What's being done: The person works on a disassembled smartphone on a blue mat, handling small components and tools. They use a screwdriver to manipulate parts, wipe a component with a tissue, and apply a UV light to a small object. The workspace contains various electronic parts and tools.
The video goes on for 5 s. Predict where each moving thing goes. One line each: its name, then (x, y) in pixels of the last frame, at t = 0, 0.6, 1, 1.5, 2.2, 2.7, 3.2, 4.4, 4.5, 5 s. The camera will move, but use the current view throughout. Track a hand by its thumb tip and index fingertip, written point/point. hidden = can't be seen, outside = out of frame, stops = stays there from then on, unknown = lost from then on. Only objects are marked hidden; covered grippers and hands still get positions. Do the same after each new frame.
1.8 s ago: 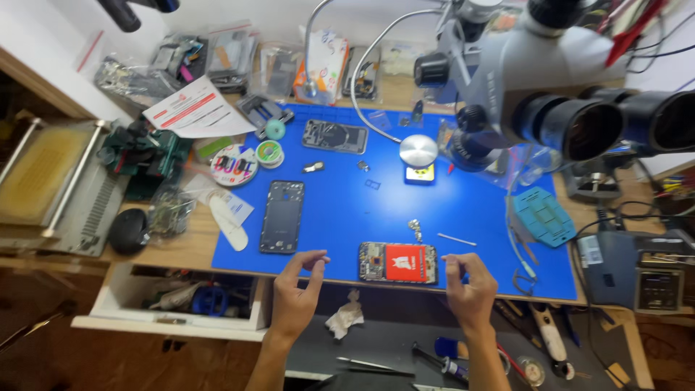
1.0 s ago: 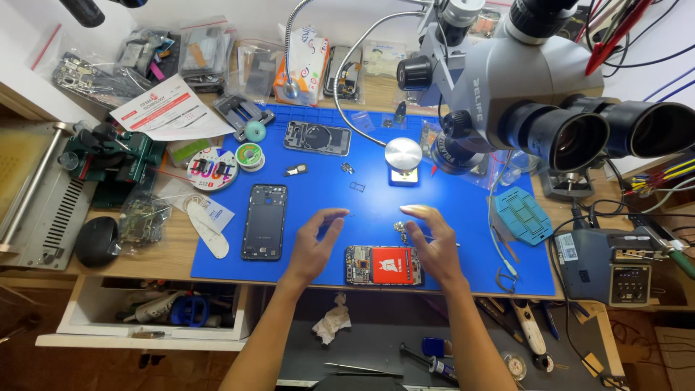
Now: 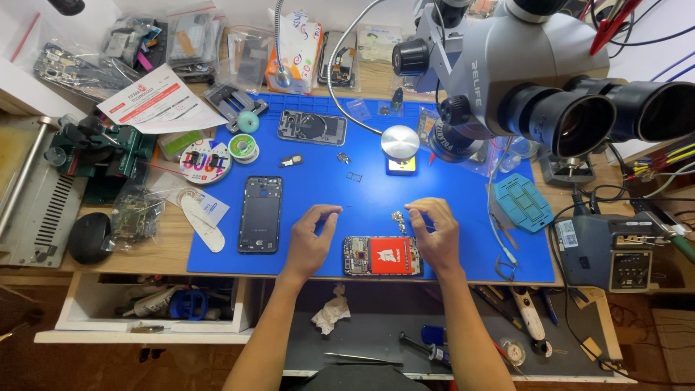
opened smartphone with red battery: (381, 256) (381, 256) (381, 256) (381, 256) (383, 256) (340, 236) stops
small charging circuit board: (399, 220) (399, 220) (399, 220) (399, 220) (394, 211) (390, 212) (383, 226) (386, 225) (391, 224) (373, 223)
left hand: (334, 215)/(342, 211) (348, 205)/(351, 192) (241, 225)/(224, 214) (323, 231)/(325, 219) (386, 278)/(384, 234) (344, 259)/(340, 217) (355, 237)/(351, 212) (344, 223)/(343, 208) (336, 226)/(339, 212) (365, 217)/(368, 208)
right hand: (414, 208)/(405, 209) (355, 214)/(354, 194) (400, 282)/(399, 232) (402, 260)/(403, 224) (393, 206)/(391, 200) (388, 205)/(386, 197) (381, 216)/(377, 212) (387, 215)/(383, 210) (394, 213)/(390, 208) (377, 216)/(375, 209)

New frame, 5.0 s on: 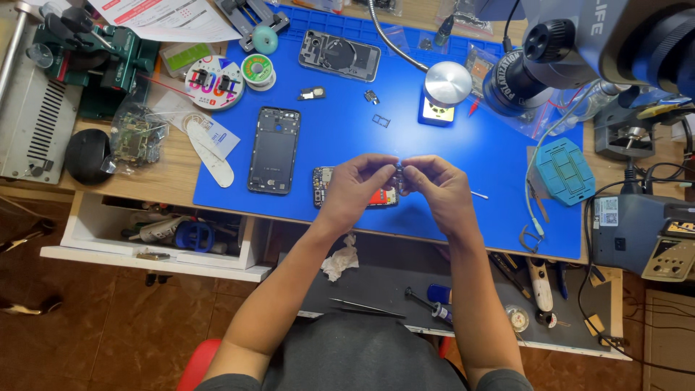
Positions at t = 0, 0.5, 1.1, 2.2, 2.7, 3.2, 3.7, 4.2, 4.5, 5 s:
small charging circuit board: (400, 177) (422, 149) hidden (418, 152) stops
small black bottle: (443, 33) (443, 33) (443, 33) (436, 27) (388, 116) (462, 145) (459, 146) (441, 160) (416, 181) (417, 170)
small black bottle cap: (447, 23) (447, 23) (447, 23) hidden hidden (468, 140) (465, 142) (439, 153) (415, 170) (410, 155)
left hand: (394, 169)/(398, 159) (359, 155)/(361, 143) (310, 156)/(321, 144) (318, 160)/(328, 149) (316, 159)/(326, 148) (318, 157)/(328, 147) (317, 157)/(326, 148) (372, 173)/(381, 150) (414, 171)/(424, 154) (418, 162)/(413, 144)
right hand: (406, 169)/(404, 161) (430, 154)/(432, 149) (386, 145)/(384, 132) (421, 30)/(436, 10) (387, 137)/(386, 112) (458, 150)/(474, 140) (443, 147)/(469, 136) (427, 169)/(432, 143) (413, 189)/(409, 172) (404, 172)/(410, 156)

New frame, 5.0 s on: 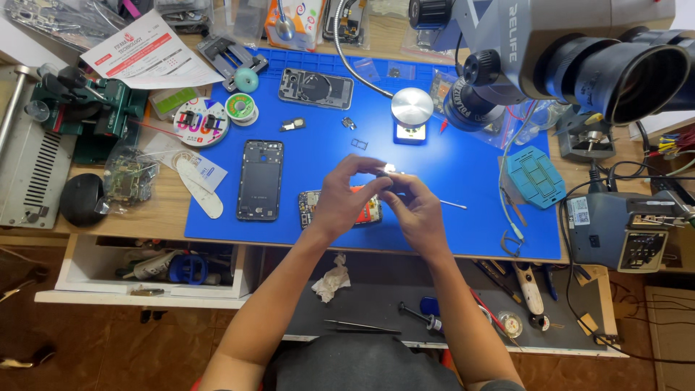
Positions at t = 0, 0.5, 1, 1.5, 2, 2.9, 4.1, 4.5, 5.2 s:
small charging circuit board: (391, 168) (391, 168) (391, 168) (391, 168) (392, 173) (367, 178) (349, 182) (340, 168) (340, 175)
small black bottle: (391, 188) (421, 164) (401, 211) (399, 211) (397, 210) (397, 210) (404, 193) stops
small black bottle cap: (382, 175) (328, 158) (367, 231) (372, 242) stops
left hand: (390, 181)/(384, 165) (331, 162)/(334, 152) (370, 238)/(374, 225) (372, 233)/(371, 211) (338, 185)/(342, 176) (358, 182)/(357, 172) (342, 178)/(349, 168) (332, 164)/(337, 154) (329, 170)/(334, 162)
right hand: (380, 191)/(384, 175) (413, 172)/(422, 162) (393, 219)/(396, 200) (392, 220)/(400, 195) (400, 180)/(401, 170) (413, 180)/(408, 171) (397, 204)/(408, 186) (398, 207)/(407, 187) (460, 210)/(461, 205)

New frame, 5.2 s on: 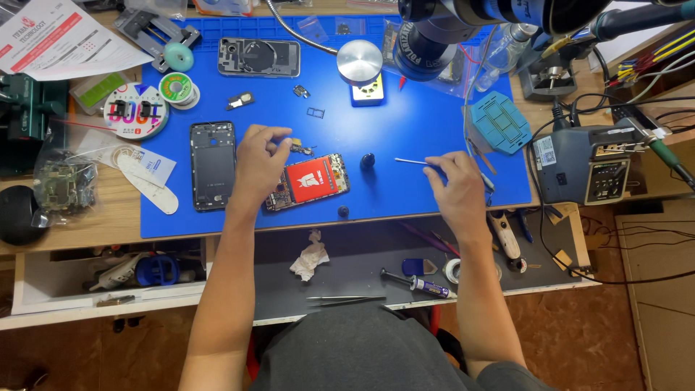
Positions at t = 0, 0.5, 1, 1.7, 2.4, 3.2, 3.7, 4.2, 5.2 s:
white cotton swab: (414, 162) (384, 151) (385, 151) (385, 151) (385, 151) (385, 151) (385, 151) (385, 151) (388, 145)
metal tweezers: (346, 298) (346, 298) (346, 298) (346, 298) (354, 299) (363, 240) (379, 247) (411, 201) (386, 266)
thin black precision tool: hidden hidden hidden hidden hidden hidden (477, 221) (447, 190) (401, 146)
purple-labelled syringe with plunger: (417, 283) (417, 283) (417, 283) (417, 283) (417, 283) (385, 256) (380, 245) stops
left hand: (286, 142)/(291, 133) (308, 146)/(316, 137) (266, 148)/(272, 137) (307, 174)/(313, 164) (348, 301)/(348, 291) (354, 252)/(353, 246) (366, 254)/(366, 249) (406, 216)/(401, 209) (301, 174)/(304, 166)
right hand: (428, 166)/(428, 161) (396, 156)/(398, 155) (454, 257)/(455, 254) (354, 289)/(361, 282) (440, 264)/(435, 256) (387, 257)/(385, 252) (470, 237)/(477, 235) (426, 209)/(430, 190) (400, 152)/(404, 152)

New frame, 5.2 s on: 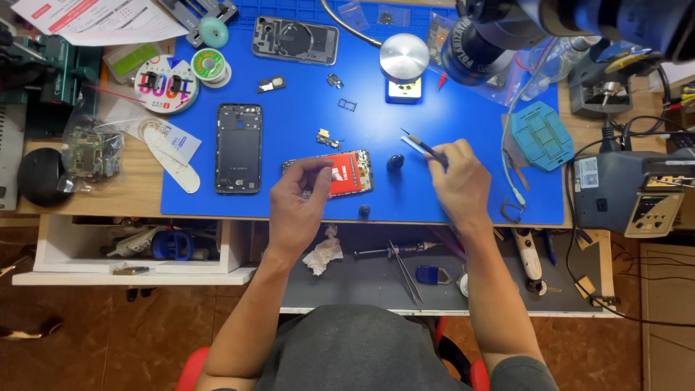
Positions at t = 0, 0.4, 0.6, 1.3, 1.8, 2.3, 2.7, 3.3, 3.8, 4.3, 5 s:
white cotton swab: (417, 148) (384, 183) (354, 157) (347, 149) (355, 187) (371, 186) (382, 196) (413, 195) (412, 197) (417, 195) (425, 191)
thin black precision tool: (431, 151) (409, 187) (442, 178) (415, 171) (400, 203) (395, 207) (403, 217) hidden hidden hidden (434, 208)
left hand: (326, 172)/(331, 164) (384, 187)/(382, 174) (359, 160)/(360, 156) (342, 160)/(345, 152) (357, 185)/(357, 180) (370, 198)/(369, 192) (384, 210)/(384, 209) (413, 203)/(415, 205) (412, 204)/(413, 204) (416, 204)/(420, 201) (426, 195)/(427, 201)
right hand: (430, 157)/(434, 158) (386, 190)/(388, 191) (423, 171)/(407, 174) (405, 206)/(398, 188) (380, 191)/(371, 179) (384, 200)/(377, 189) (396, 210)/(391, 202) (425, 205)/(421, 198) (421, 204)/(421, 203) (427, 202)/(424, 202) (434, 203)/(430, 199)

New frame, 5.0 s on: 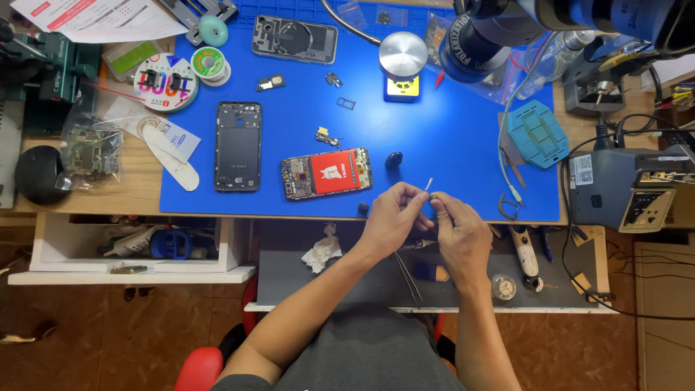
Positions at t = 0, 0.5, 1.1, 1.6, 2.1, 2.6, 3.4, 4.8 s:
small black bottle: (393, 160) (393, 160) (393, 160) (393, 160) (392, 156) (343, 144) (336, 149) (297, 124)
white cotton swab: (426, 189) (426, 193) (427, 191) (394, 235) (361, 279) stops
thin black precision tool: (434, 206) (435, 208) (438, 206) (482, 190) (508, 186) (439, 177) (423, 176) (448, 208)
left hand: (427, 193)/(428, 199) (426, 197)/(429, 201) (423, 193)/(426, 198) (417, 271)/(402, 258) (401, 165)/(386, 153) (351, 155)/(343, 131) (347, 158)/(343, 139) (318, 248)/(313, 242)
right hand: (435, 201)/(431, 197) (433, 198)/(434, 194) (435, 192)/(430, 191) (468, 177)/(461, 167) (577, 198)/(500, 181) (411, 158)/(411, 152) (392, 155)/(391, 146) (419, 184)/(414, 177)

